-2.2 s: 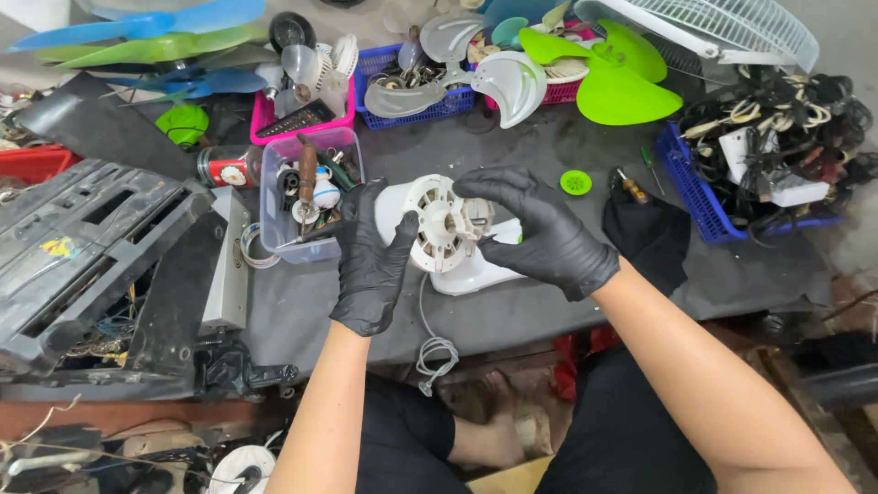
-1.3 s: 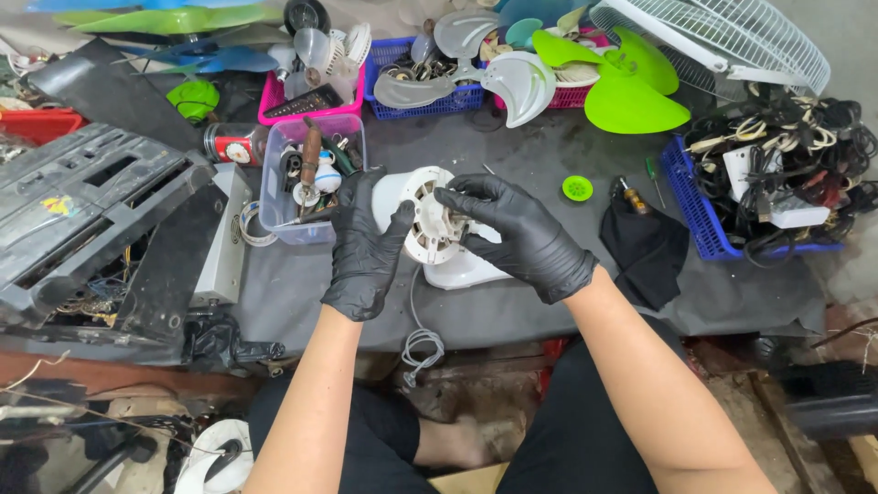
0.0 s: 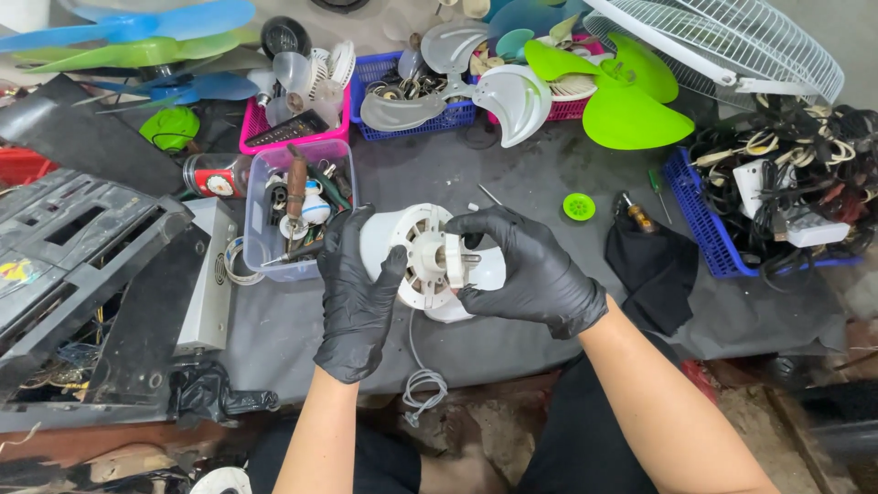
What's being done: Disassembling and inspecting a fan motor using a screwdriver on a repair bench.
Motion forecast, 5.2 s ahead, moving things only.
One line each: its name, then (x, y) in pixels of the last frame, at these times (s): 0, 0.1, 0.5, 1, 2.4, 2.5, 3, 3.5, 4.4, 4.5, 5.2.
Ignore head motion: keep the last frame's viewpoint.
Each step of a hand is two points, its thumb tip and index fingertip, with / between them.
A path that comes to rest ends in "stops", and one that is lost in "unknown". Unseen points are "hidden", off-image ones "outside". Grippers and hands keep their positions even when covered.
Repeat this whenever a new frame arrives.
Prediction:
white plastic lock nut: (454, 261) (458, 259) (467, 257) (525, 254) (440, 251) stops
right hand: (459, 292)/(447, 226) (464, 291)/(452, 224) (475, 275)/(451, 226) (497, 269)/(526, 250) (424, 276)/(449, 220) (424, 279)/(444, 216) (438, 284)/(445, 216) (430, 293)/(451, 217) (454, 275)/(446, 215) (445, 272)/(445, 220) (428, 270)/(454, 239)

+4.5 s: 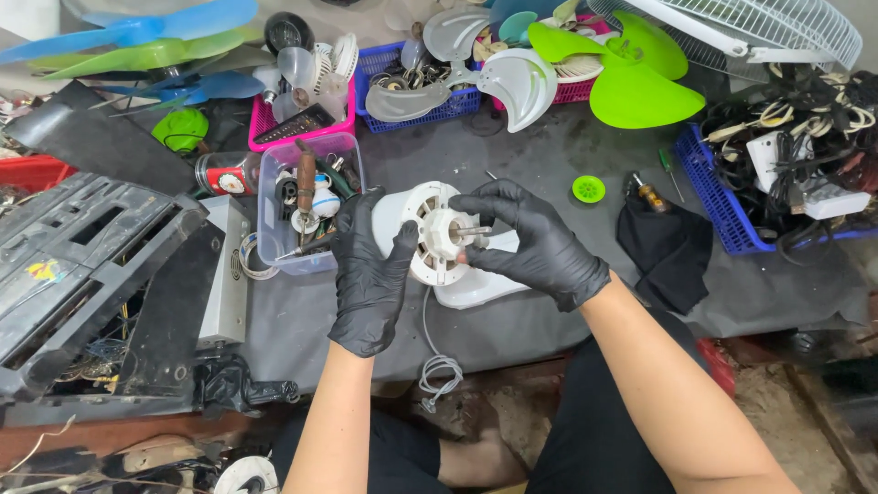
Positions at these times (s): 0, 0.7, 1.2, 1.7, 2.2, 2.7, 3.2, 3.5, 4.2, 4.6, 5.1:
left hand: (415, 222)/(382, 192) (415, 220)/(381, 190) (414, 222)/(382, 192) (413, 223)/(381, 191) (414, 219)/(383, 189) (412, 217)/(381, 189) (413, 217)/(383, 192) (406, 215)/(379, 192) (396, 206)/(373, 187) (409, 235)/(374, 195) (396, 256)/(345, 218)
right hand: (457, 254)/(455, 203) (441, 253)/(464, 222) (438, 262)/(455, 216) (445, 263)/(449, 194) (454, 266)/(456, 183) (460, 259)/(451, 183) (450, 266)/(452, 188) (448, 258)/(445, 197) (423, 249)/(452, 219) (451, 275)/(434, 212) (446, 270)/(436, 191)

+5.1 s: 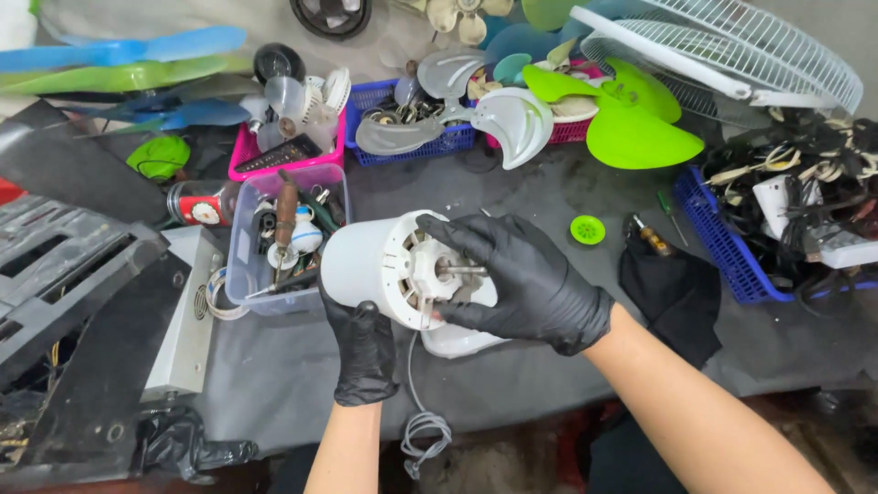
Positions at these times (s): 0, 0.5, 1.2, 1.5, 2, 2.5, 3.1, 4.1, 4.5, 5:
white plastic lock nut: (438, 270) (453, 284) (448, 281) (444, 281) (447, 280) (447, 274) (444, 277) (445, 278) (443, 282) (442, 287)
left hand: (374, 294)/(320, 251) (386, 323)/(318, 259) (389, 314)/(322, 264) (387, 310)/(324, 267) (396, 313)/(330, 265) (389, 300)/(331, 262) (381, 287)/(333, 234) (381, 289)/(333, 230) (383, 298)/(348, 237) (391, 285)/(352, 226)
right hand: (431, 313)/(420, 221) (450, 337)/(451, 236) (459, 309)/(462, 245) (432, 314)/(434, 237) (456, 311)/(456, 252) (453, 305)/(461, 219) (451, 308)/(444, 239) (436, 311)/(458, 258) (436, 322)/(443, 242) (445, 323)/(427, 248)

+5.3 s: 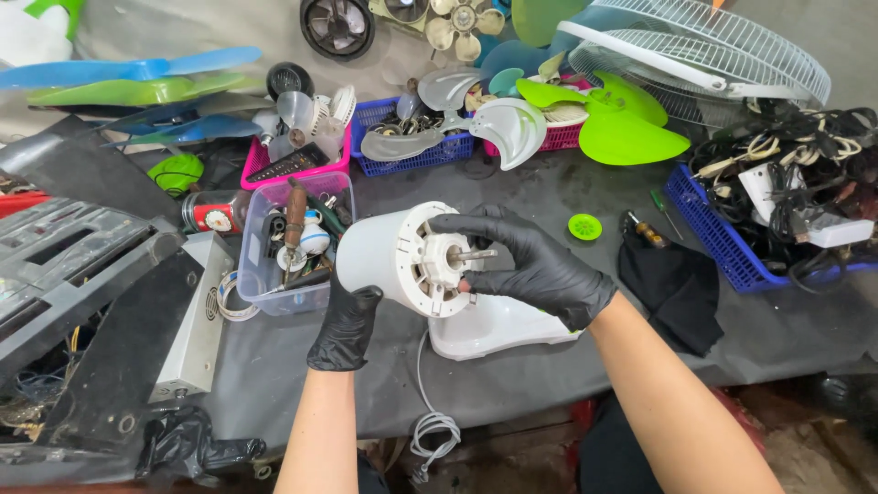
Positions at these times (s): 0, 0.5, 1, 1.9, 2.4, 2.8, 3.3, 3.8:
white plastic lock nut: (447, 258) (449, 249) (452, 248) (446, 245) (442, 248) (435, 252) (438, 244) (439, 235)
left hand: (392, 284)/(353, 229) (388, 284)/(347, 240) (393, 284)/(354, 234) (399, 281)/(354, 231) (374, 274)/(347, 236) (352, 251)/(362, 219) (361, 276)/(344, 244) (381, 271)/(334, 266)
right hand: (444, 298)/(429, 227) (431, 274)/(468, 247) (454, 282)/(462, 207) (433, 275)/(456, 204) (438, 279)/(452, 198) (438, 279)/(443, 212) (439, 275)/(452, 204) (428, 252)/(451, 209)

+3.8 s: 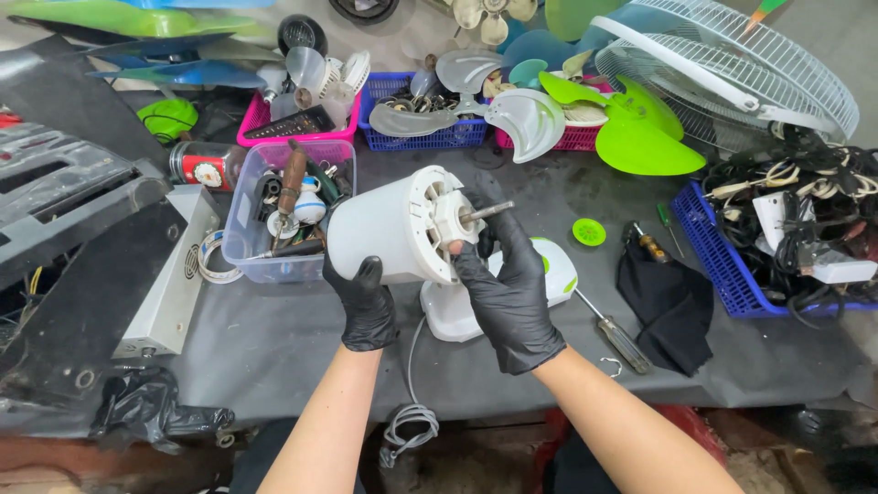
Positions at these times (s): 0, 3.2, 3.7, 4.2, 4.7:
white table fan body with motor: (409, 235) (430, 253) (438, 252) (441, 256) (420, 240)
white plastic lock nut: (457, 220) (468, 245) (475, 241) (474, 250) (469, 240)
right hand: (444, 236)/(472, 194) (445, 271)/(460, 205) (446, 263)/(469, 204) (447, 264)/(476, 212) (447, 272)/(487, 208)

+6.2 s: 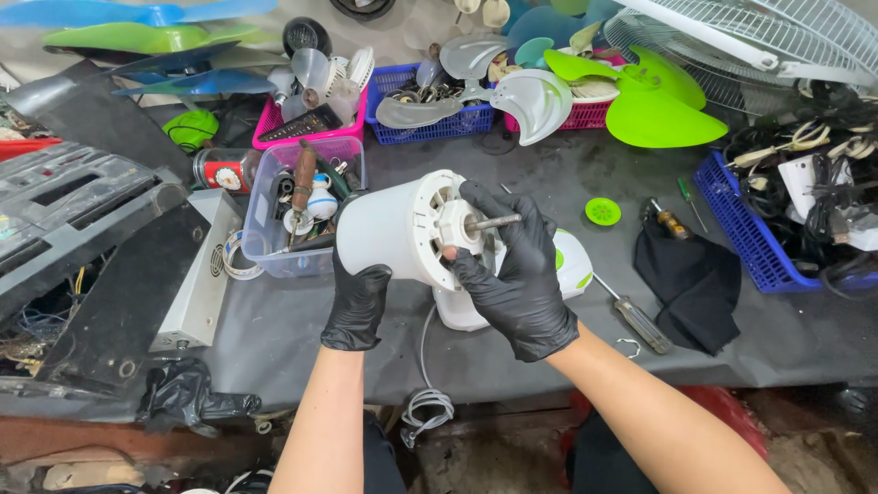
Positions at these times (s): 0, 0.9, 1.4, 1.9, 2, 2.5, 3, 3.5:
white table fan body with motor: (414, 236) (413, 234) (412, 231) (408, 232) (411, 232) (420, 246) (428, 261) (428, 267)
white plastic lock nut: (462, 226) (454, 227) (453, 221) (459, 218) (463, 218) (462, 247) stops
left hand: (399, 257)/(355, 195) (352, 240)/(352, 207) (348, 235)/(356, 201) (344, 249)/(344, 209) (342, 249)/(344, 208) (336, 251)/(344, 207) (339, 265)/(337, 226) (345, 275)/(343, 233)
right hand: (443, 247)/(473, 183) (446, 253)/(469, 184) (453, 248)/(468, 182) (443, 245)/(457, 187) (443, 247)/(458, 187) (566, 170)/(551, 146) (613, 198)/(609, 200) (601, 196)/(594, 192)

